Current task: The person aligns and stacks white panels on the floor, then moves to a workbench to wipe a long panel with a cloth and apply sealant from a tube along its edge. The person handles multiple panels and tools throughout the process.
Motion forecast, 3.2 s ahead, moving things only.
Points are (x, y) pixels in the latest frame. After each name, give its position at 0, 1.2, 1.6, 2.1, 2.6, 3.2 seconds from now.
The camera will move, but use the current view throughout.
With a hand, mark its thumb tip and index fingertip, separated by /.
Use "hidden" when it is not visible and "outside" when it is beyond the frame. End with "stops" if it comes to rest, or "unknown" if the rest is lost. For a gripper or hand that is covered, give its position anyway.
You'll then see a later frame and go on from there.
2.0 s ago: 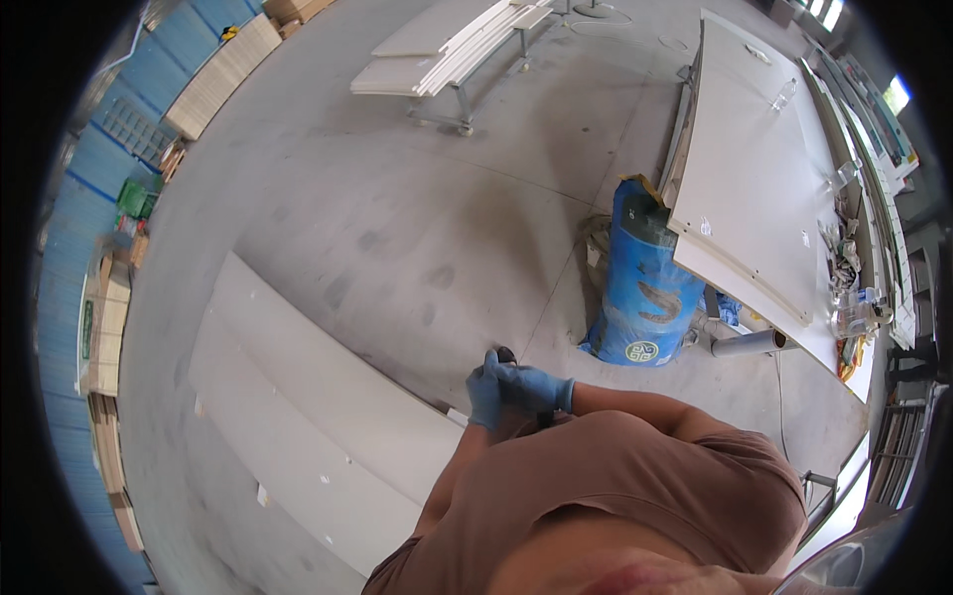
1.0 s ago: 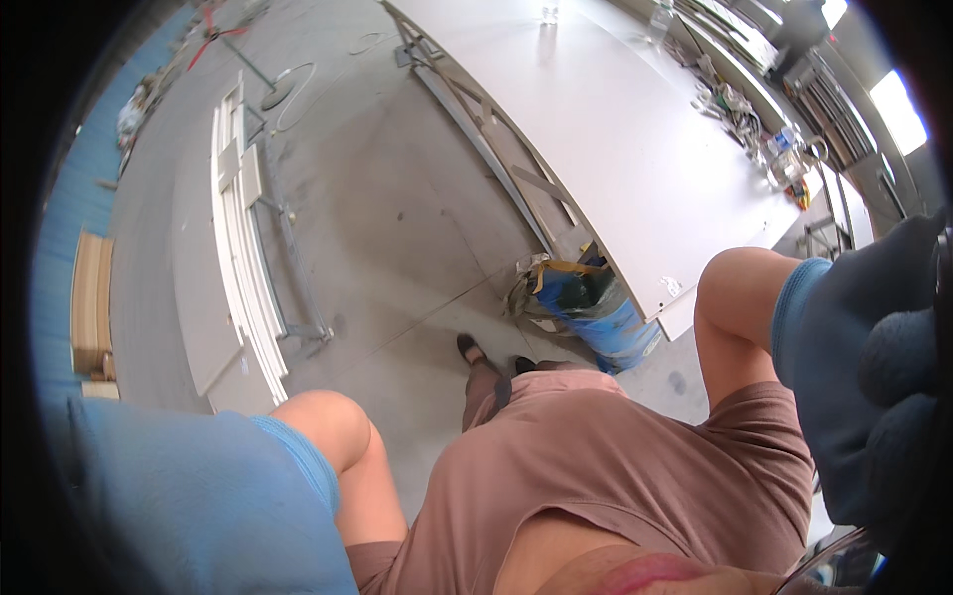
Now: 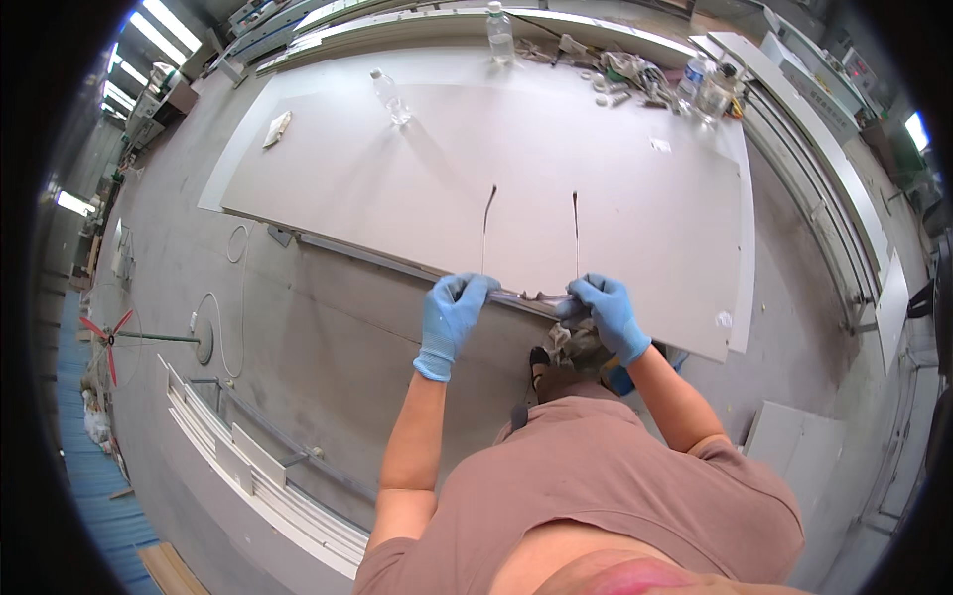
metal-framed eyeglasses: (532, 295) (518, 80) (521, 71) (521, 70) (521, 70) hidden
left hand: (481, 276)/(490, 280) (442, 184)/(420, 166) (439, 184)/(419, 164) (439, 179)/(418, 167) (445, 178)/(420, 161) (544, 270)/(547, 230)
right hand: (576, 280)/(570, 292) (539, 90)/(534, 91) (544, 78)/(540, 82) (560, 164)/(560, 169) (481, 400)/(474, 399) (458, 440)/(453, 438)

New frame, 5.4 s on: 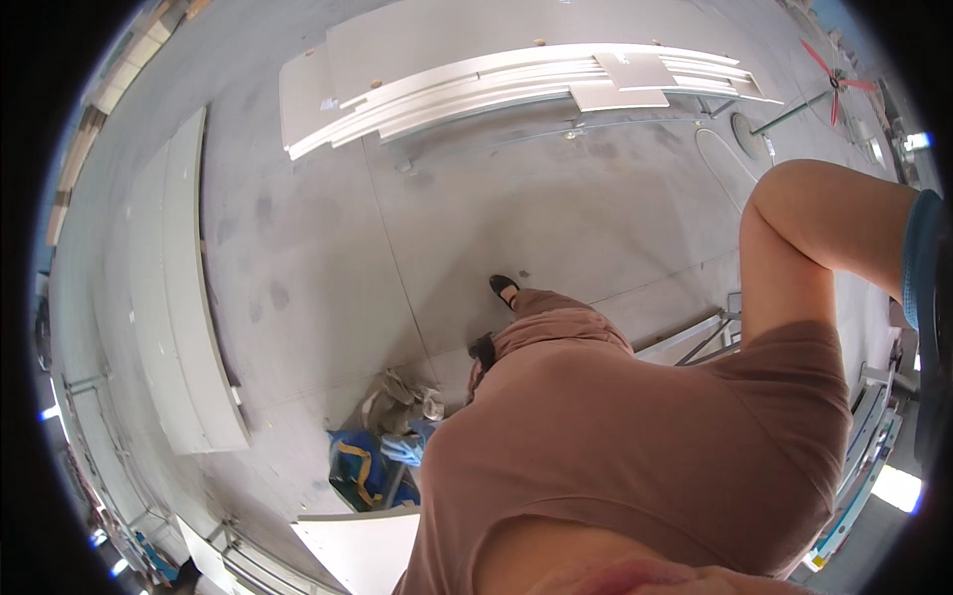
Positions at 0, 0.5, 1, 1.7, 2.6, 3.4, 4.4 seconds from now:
left hand: (385, 432)/(372, 457) (408, 366)/(389, 385) (414, 347)/(396, 365) (453, 408)/(444, 433) (606, 440)/(624, 463) (615, 428)/(629, 456) (695, 556)/(718, 532)

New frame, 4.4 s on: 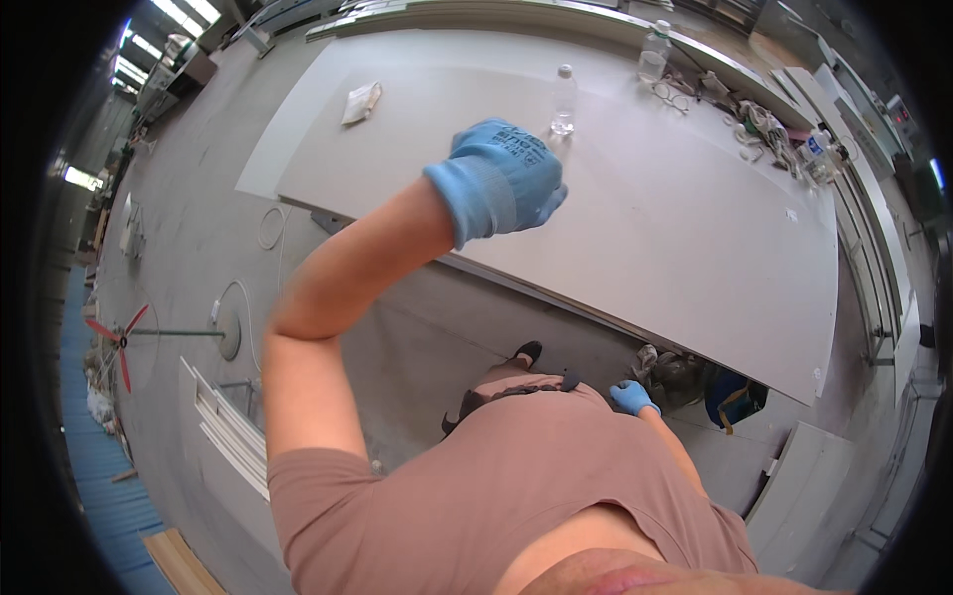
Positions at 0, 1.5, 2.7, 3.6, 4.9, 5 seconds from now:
stack of long white panels: (633, 30) (633, 30) (633, 30) (633, 30) (659, 97) (659, 100)
left hand: (557, 193)/(506, 199) (717, 443)/(738, 427) (700, 366)/(725, 324) (842, 368)/(833, 368) (799, 116)/(788, 121) (796, 115)/(786, 122)
right hand: (611, 390)/(615, 391) (609, 387)/(614, 388) (677, 526)/(671, 525) (832, 423)/(829, 428) (821, 145)/(814, 147) (817, 142)/(810, 144)

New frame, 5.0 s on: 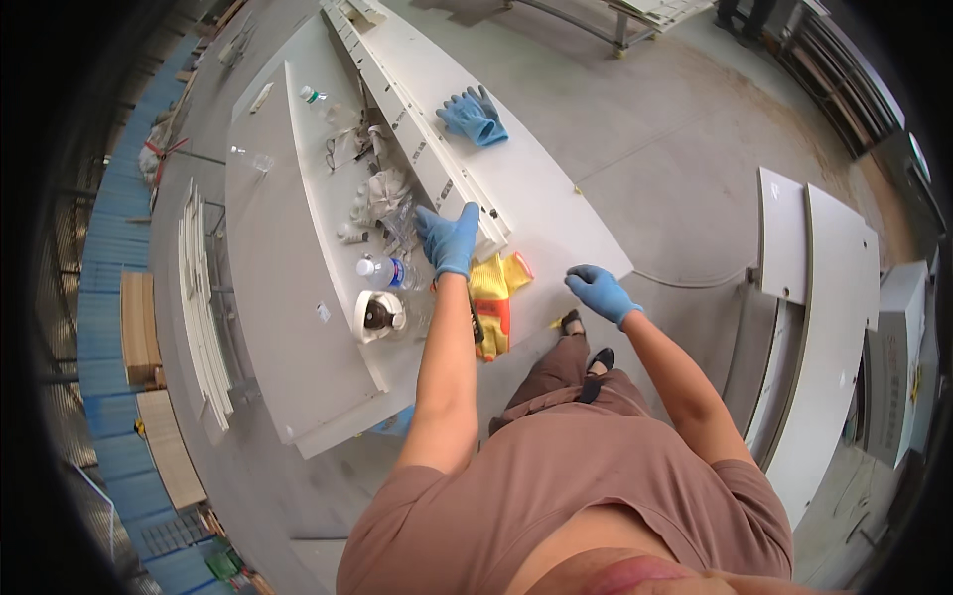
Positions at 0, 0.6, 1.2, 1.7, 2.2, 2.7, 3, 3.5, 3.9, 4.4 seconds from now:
long narrow white panel: (432, 122) (450, 124) (448, 124) (450, 125) (429, 93) (423, 86) (423, 92) (447, 109) (486, 123) (497, 146)
stack of long white panels: (410, 134) (413, 161) (415, 166) (416, 162) (407, 132) (401, 116) (400, 116) (406, 120) (415, 138) (422, 146)
left hand: (473, 208)/(416, 210) (467, 209)/(456, 215) (463, 211)/(460, 220) (465, 210)/(464, 215) (476, 215)/(472, 215) (477, 212)/(475, 215) (478, 210)/(475, 210) (479, 198)/(475, 197) stops
right hand: (572, 283)/(572, 278) (502, 259)/(503, 268) (500, 256)/(504, 266) (510, 252)/(512, 265) (521, 263)/(523, 275) (506, 245)/(516, 260) (518, 263)/(529, 278) (559, 291)/(566, 301) (615, 335)/(618, 339) (568, 265)/(586, 283)

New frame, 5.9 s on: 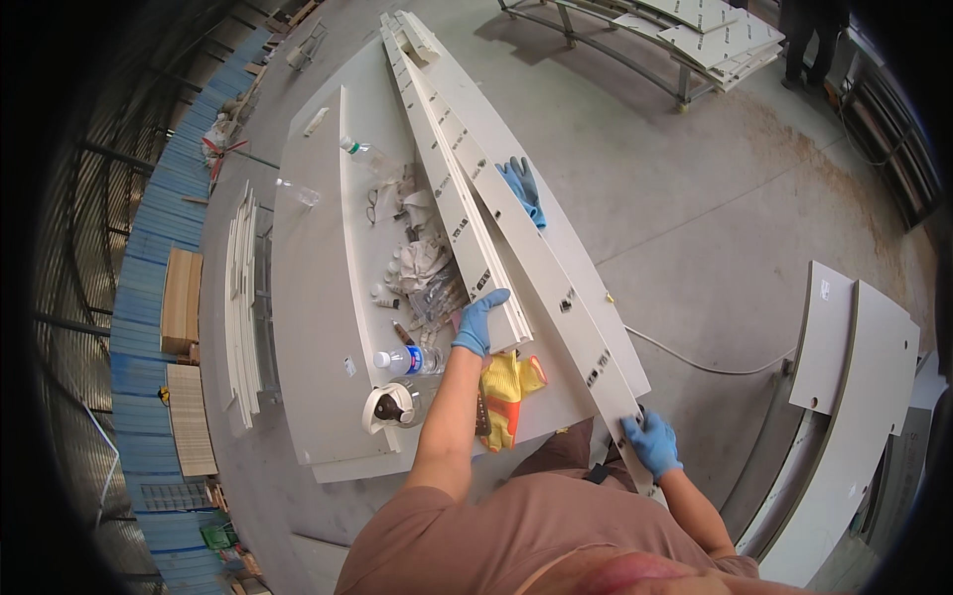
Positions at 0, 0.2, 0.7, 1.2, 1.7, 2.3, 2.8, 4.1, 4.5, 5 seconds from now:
long narrow white panel: (517, 231) (516, 235) (520, 237) (543, 281) (549, 298) (577, 326) (598, 352) (624, 376) (634, 389) (574, 386)
stack of long white panels: (450, 190) (447, 189) (448, 189) (454, 201) (460, 197) (460, 209) stops
left hand: (504, 293)/(506, 289) (505, 294)/(508, 290) (507, 294)/(508, 288) (505, 294)/(509, 290) (513, 286)/(517, 285) (507, 294)/(509, 288) (501, 297)/(505, 292) (534, 337)/(534, 332) (641, 402)/(648, 401) (529, 488)/(542, 478)
right hand: (625, 421)/(636, 422) (628, 433)/(637, 440) (582, 338)/(597, 350) (637, 448)/(649, 452) (607, 392)/(618, 405) (668, 489)/(679, 501) (692, 553)/(705, 562) (701, 554)/(711, 562) (700, 569)/(711, 576) (648, 576)/(661, 581)

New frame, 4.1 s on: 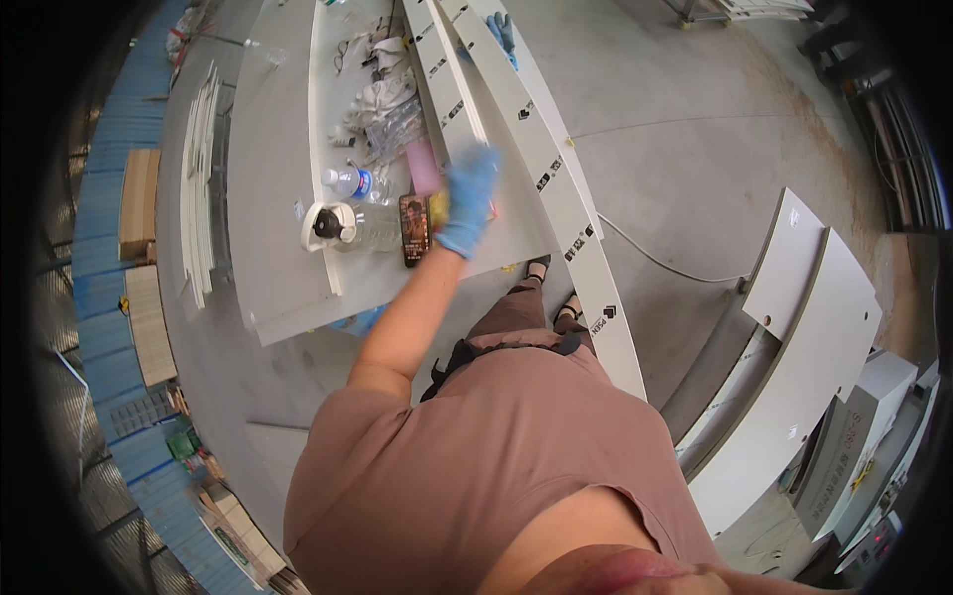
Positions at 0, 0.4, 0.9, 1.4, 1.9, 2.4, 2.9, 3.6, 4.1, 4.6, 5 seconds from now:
long narrow white panel: (578, 238) (587, 241) (524, 214) (346, 294) (267, 352) (238, 342) (228, 328) (202, 282) (195, 242) (194, 187) (209, 129)
left hand: (488, 156)/(490, 155) (594, 246)/(601, 250) (467, 298)/(482, 293) (315, 359)/(306, 333) (250, 352)/(251, 344) (213, 349)/(226, 328) (210, 312)/(227, 299) (189, 269)/(208, 262) (182, 224)/(197, 218) (185, 170)/(201, 166) (201, 115)/(216, 113)
right hand: (641, 444)/(651, 456) (640, 460)/(651, 471) (587, 456)/(600, 464) (533, 458)/(545, 454) (391, 438)/(397, 409) (338, 412)/(341, 383) (275, 400)/(278, 377) (302, 227)/(321, 229) (227, 217)/(230, 204) (286, 191)/(296, 202) (217, 123)/(225, 118)

